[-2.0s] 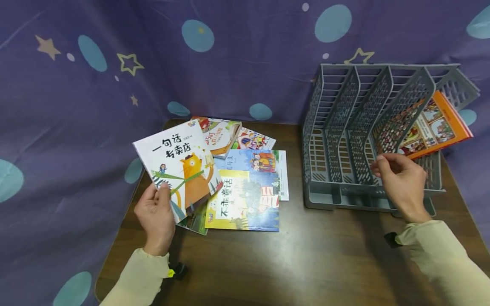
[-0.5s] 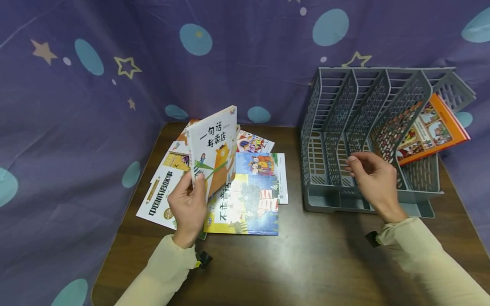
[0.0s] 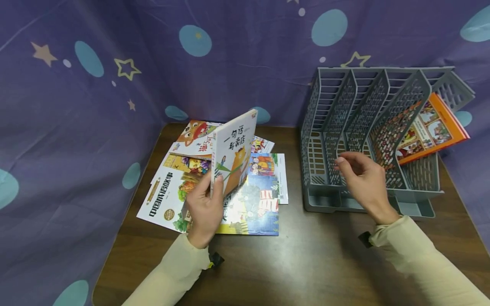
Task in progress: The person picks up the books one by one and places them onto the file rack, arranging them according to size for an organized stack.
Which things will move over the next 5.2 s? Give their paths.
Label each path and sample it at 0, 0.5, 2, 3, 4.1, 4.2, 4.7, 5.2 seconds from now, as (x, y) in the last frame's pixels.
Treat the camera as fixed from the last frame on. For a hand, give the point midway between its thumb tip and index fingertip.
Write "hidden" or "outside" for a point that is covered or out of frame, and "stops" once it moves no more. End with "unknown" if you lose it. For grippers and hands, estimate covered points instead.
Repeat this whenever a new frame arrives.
white book with an orange bear cover: (233, 156) (249, 158) (286, 165) (291, 164) (307, 165) (312, 162) (335, 153) (365, 148)
left hand: (215, 172) (230, 173) (269, 185) (292, 199) (246, 199) (238, 198) (216, 200) (207, 202)
right hand: (333, 157) (322, 157) (284, 173) (289, 176) (311, 171) (316, 170) (340, 161) (373, 155)

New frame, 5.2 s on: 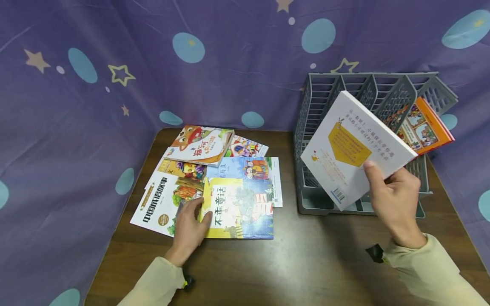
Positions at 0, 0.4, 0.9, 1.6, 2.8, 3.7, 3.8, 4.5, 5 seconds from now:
white book with an orange bear cover: (354, 150) (369, 152) (390, 147) (412, 141) (417, 138) (386, 134) (385, 134) (378, 132) (378, 133)
right hand: (362, 157) (376, 159) (397, 155) (419, 151) (423, 143) (389, 135) (388, 135) (378, 134) (377, 137)

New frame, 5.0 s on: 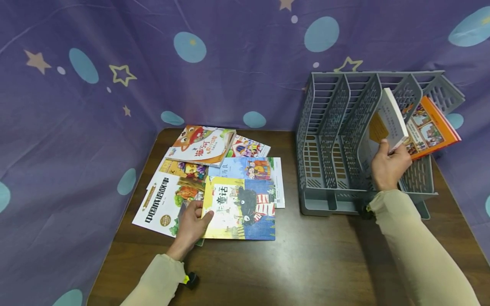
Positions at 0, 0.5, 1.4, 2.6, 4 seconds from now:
yellow book with a black creature cover: (239, 208) (239, 209) (239, 208) (240, 206) (249, 198)
left hand: (204, 209) (204, 209) (205, 207) (205, 204) (211, 197)
right hand: (381, 137) (383, 139) (392, 145) (400, 152) (341, 164)

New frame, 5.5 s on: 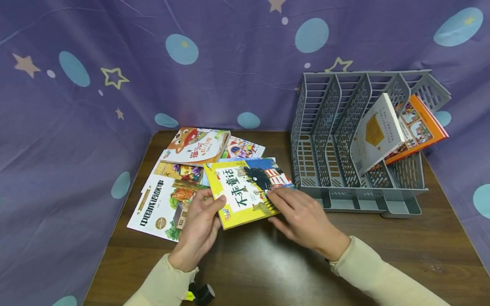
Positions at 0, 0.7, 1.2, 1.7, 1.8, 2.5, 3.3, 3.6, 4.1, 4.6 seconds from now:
yellow book with a black creature cover: (249, 190) (251, 192) (254, 193) (255, 194) (256, 194) (270, 187) (295, 166) (316, 154) (364, 138) (392, 132)
left hand: (214, 192) (221, 194) (225, 195) (226, 194) (226, 194) (211, 195) (202, 194) (200, 189) (198, 176) (195, 169)
right hand: (263, 207) (265, 202) (267, 200) (270, 200) (271, 200) (289, 193) (323, 178) (342, 169) (373, 160) (394, 157)

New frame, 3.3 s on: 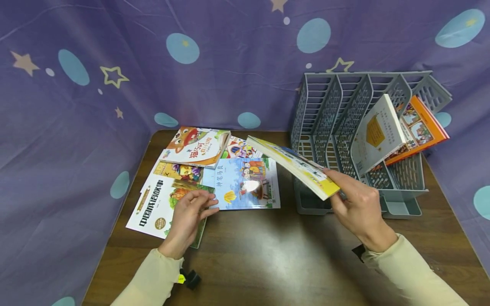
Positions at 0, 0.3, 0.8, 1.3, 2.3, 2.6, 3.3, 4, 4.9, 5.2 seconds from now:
yellow book with a black creature cover: (296, 167) (317, 155) (365, 139) (394, 133) (415, 129) (423, 130) (399, 130) (386, 130) (381, 129) (380, 131)
left hand: (202, 194) (200, 189) (198, 176) (195, 169) (190, 162) stops
right hand: (324, 179) (344, 170) (375, 160) (395, 158) (404, 155) (414, 156) (389, 153) (377, 146) (375, 141) (371, 146)

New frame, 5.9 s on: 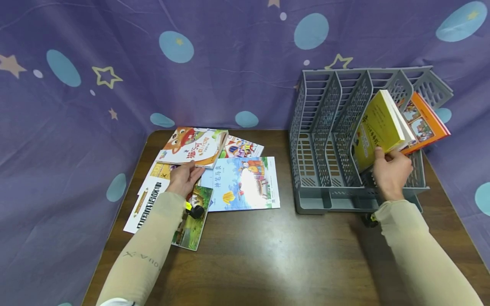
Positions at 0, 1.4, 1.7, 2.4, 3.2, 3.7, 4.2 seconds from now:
white book with an orange cat face: (192, 147) (190, 148) (192, 150) (205, 151) (233, 156) (248, 158) (259, 162)
left hand: (188, 161) (186, 161) (185, 161) (196, 164) (221, 170) (235, 174) (247, 182)
right hand: (376, 148) (371, 166) (367, 164) (354, 162) (315, 159) (284, 166) (273, 169)

